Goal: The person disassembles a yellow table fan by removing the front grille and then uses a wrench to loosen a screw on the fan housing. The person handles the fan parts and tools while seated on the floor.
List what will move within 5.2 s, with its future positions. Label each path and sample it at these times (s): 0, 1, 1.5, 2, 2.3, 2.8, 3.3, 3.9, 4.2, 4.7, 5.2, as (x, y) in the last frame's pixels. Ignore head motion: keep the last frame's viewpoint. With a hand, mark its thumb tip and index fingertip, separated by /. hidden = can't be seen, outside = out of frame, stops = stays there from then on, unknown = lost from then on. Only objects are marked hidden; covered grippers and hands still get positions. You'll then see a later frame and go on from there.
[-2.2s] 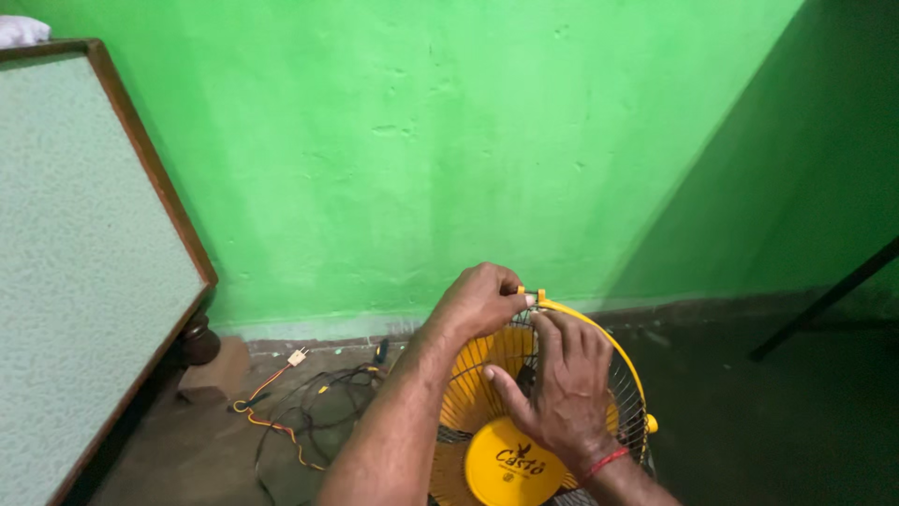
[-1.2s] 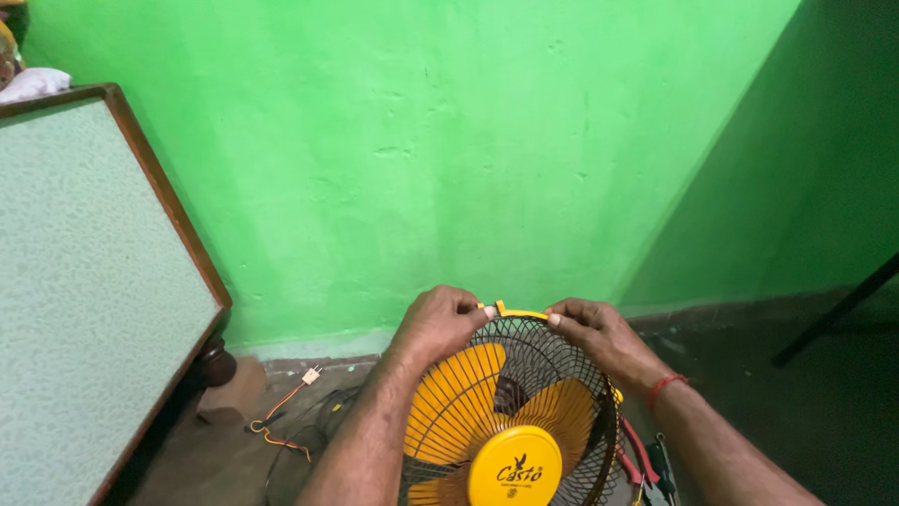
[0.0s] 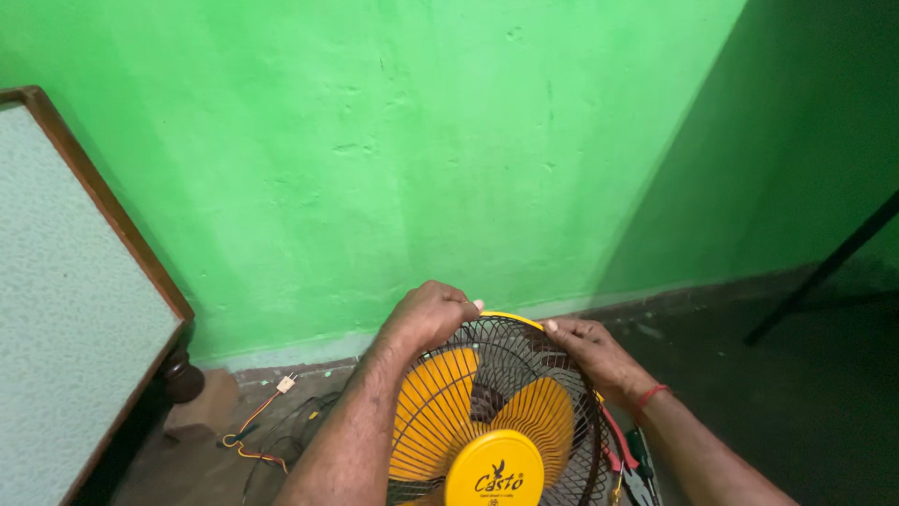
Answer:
yellow table fan with black wire grille: (492, 426) (474, 426) (470, 422) (469, 423) (468, 424) (469, 431) (467, 432) (469, 434) (465, 435) stops
left hand: (481, 307)/(469, 311) (541, 404)/(461, 320) (540, 407)/(464, 333) (538, 405)/(467, 333) (534, 405)/(466, 333) (536, 409)/(471, 333) (538, 409)/(471, 338) (403, 347)/(383, 333) (401, 341)/(397, 348) (398, 335)/(394, 347) (403, 342)/(399, 345)
right hand: (548, 326)/(530, 334) (527, 321)/(520, 325) (490, 303)/(491, 318) (482, 303)/(478, 308) (465, 310)/(467, 312) (438, 321)/(442, 318) (435, 323)/(439, 319) (443, 318)/(433, 311) (418, 372)/(422, 332) (391, 426)/(418, 342) (392, 427)/(417, 350)

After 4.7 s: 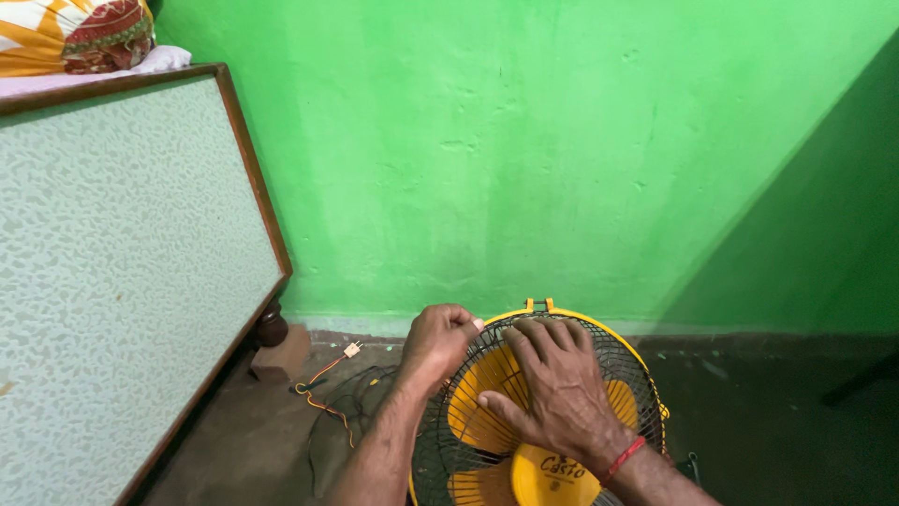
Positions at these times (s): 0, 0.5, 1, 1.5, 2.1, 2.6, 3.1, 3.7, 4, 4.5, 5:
yellow table fan with black wire grille: (537, 424) (539, 427) (545, 427) (545, 426) (554, 433) (552, 433) (551, 425) stops
left hand: (482, 322)/(475, 332) (488, 328)/(482, 331) (510, 318)/(501, 320) (537, 309)/(524, 317) (535, 310)/(522, 317) (528, 307)/(516, 319) (527, 307)/(522, 312) (523, 309)/(521, 315) (526, 311)/(524, 315) stops
right hand: (480, 398)/(512, 328) (481, 399)/(512, 334) (484, 395)/(514, 333) (484, 398)/(520, 333) (660, 368)/(648, 359) (659, 380)/(640, 381) (607, 308)/(599, 312) (541, 311)/(535, 306) (559, 310)/(557, 306) (553, 310)/(552, 308) (542, 306)/(539, 303)

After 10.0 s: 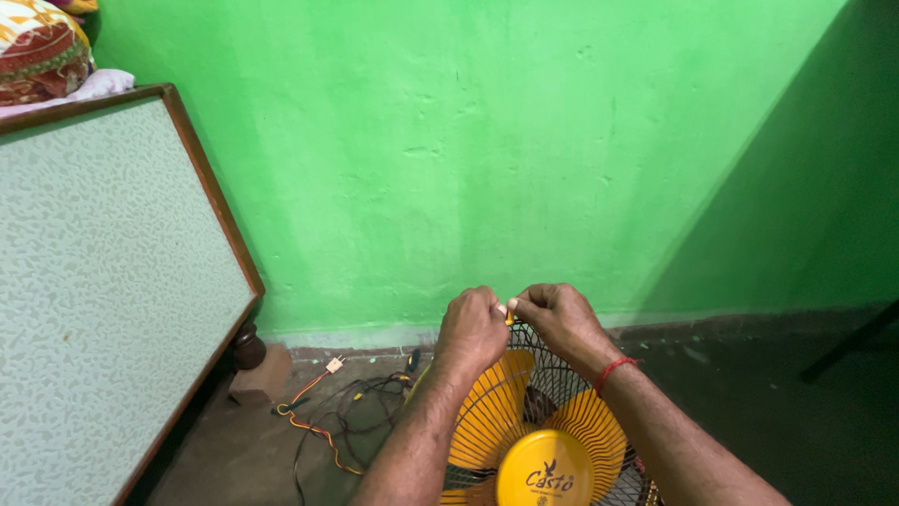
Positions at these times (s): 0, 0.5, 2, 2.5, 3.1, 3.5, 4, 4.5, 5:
yellow table fan with black wire grille: (531, 427) (527, 430) (514, 419) (514, 411) (516, 406) stops
left hand: (497, 306)/(495, 310) (490, 320)/(487, 319) (644, 427)/(612, 334) (642, 429)/(609, 338) (644, 423)/(607, 343) (644, 423)/(612, 340) (617, 397)/(552, 314) (618, 406)/(556, 327) (616, 414)/(560, 336)
right hand: (511, 303)/(519, 319) (520, 304)/(519, 297) (632, 383)/(620, 384) (625, 374)/(609, 371) (623, 364)/(611, 368) (613, 351)/(597, 346) (592, 336)/(579, 334) (584, 328)/(577, 326) (575, 328)/(565, 326)

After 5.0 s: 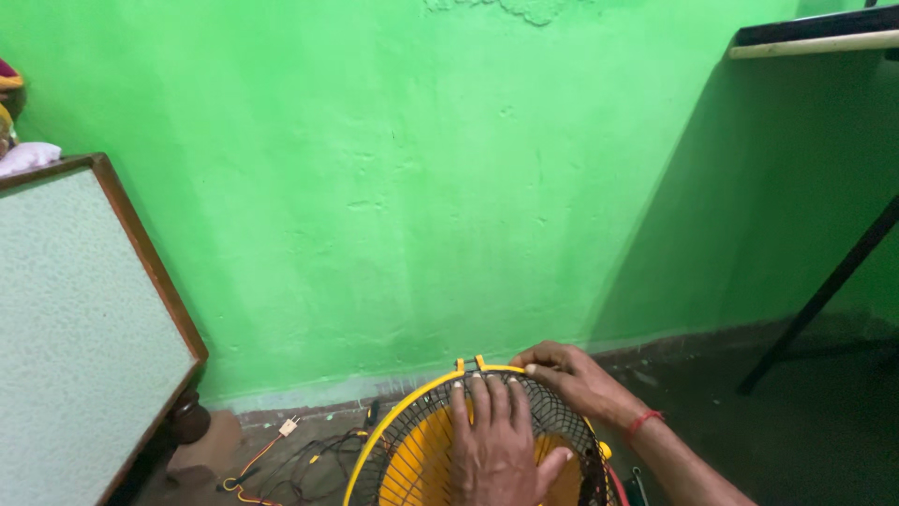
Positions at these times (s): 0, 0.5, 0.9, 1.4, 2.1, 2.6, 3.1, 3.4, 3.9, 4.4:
yellow table fan with black wire grille: (478, 453) (474, 452) (476, 456) (478, 457) (476, 472) (479, 479) (467, 480) (471, 477) (473, 471) (471, 494)
left hand: (568, 453)/(509, 379) (566, 454)/(510, 380) (570, 454)/(507, 369) (565, 442)/(505, 361) (544, 428)/(492, 359) (548, 435)/(490, 365) (560, 418)/(491, 361) (562, 410)/(501, 360) (562, 413)/(493, 364) (565, 414)/(493, 372)
right hand: (525, 368)/(516, 367) (507, 363)/(502, 362) (505, 365)/(503, 366) (510, 363)/(506, 364) (512, 365)/(510, 368) (526, 373)/(518, 376) (601, 443)/(588, 444) (607, 439)/(598, 440) (594, 429)/(579, 429) (600, 431)/(593, 430)

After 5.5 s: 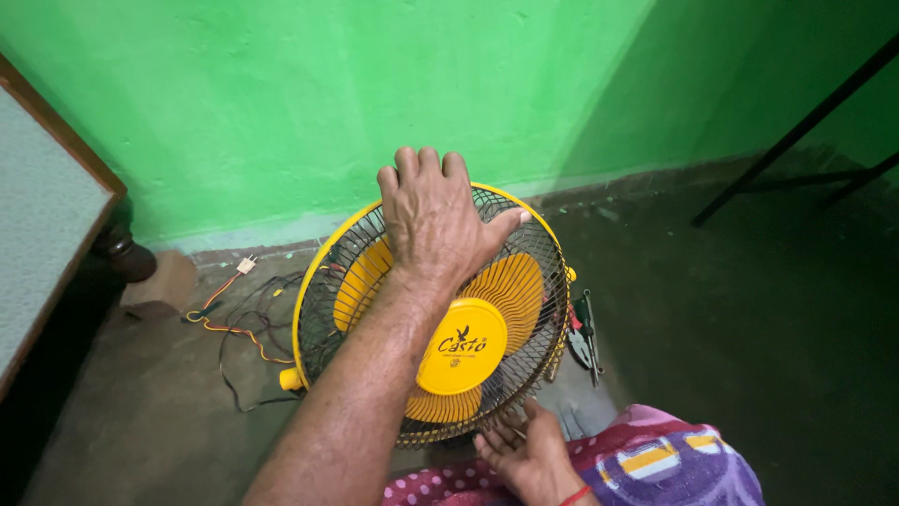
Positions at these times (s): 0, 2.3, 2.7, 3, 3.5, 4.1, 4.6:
yellow table fan with black wire grille: (435, 315) (459, 255) (436, 309) (450, 317) (449, 312) (458, 307) (458, 308)
left hand: (528, 214)/(451, 174) (527, 246)/(460, 179) (519, 246)/(456, 167) (525, 258)/(464, 186) (371, 395)/(334, 390) (459, 448)/(456, 440) (453, 450)/(456, 435)

